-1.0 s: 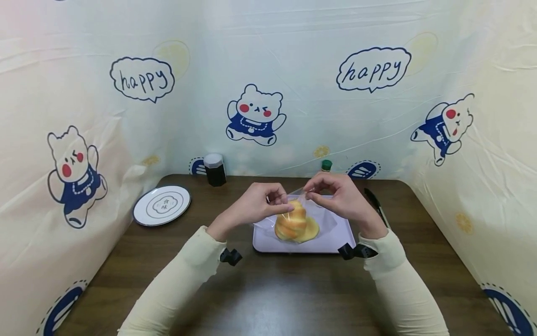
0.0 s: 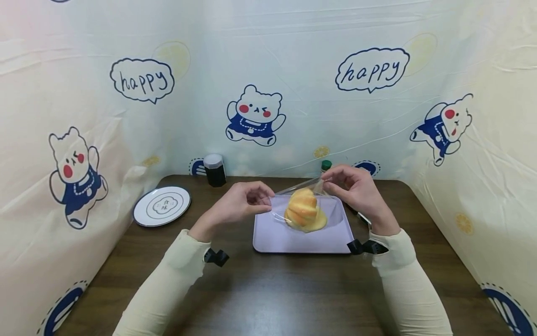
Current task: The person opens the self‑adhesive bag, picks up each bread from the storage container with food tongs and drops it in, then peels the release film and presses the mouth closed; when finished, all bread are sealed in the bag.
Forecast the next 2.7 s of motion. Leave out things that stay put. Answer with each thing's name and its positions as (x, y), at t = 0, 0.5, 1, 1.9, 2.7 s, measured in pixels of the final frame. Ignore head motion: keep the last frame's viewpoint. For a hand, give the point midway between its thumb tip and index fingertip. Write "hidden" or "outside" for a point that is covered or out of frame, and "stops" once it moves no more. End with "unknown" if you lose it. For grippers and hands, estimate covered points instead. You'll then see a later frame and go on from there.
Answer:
clear plastic bag of bread: (305, 209) (300, 208) (288, 205) (238, 217) (225, 222)
left hand: (265, 204) (257, 199) (253, 192) (216, 186) (198, 189)

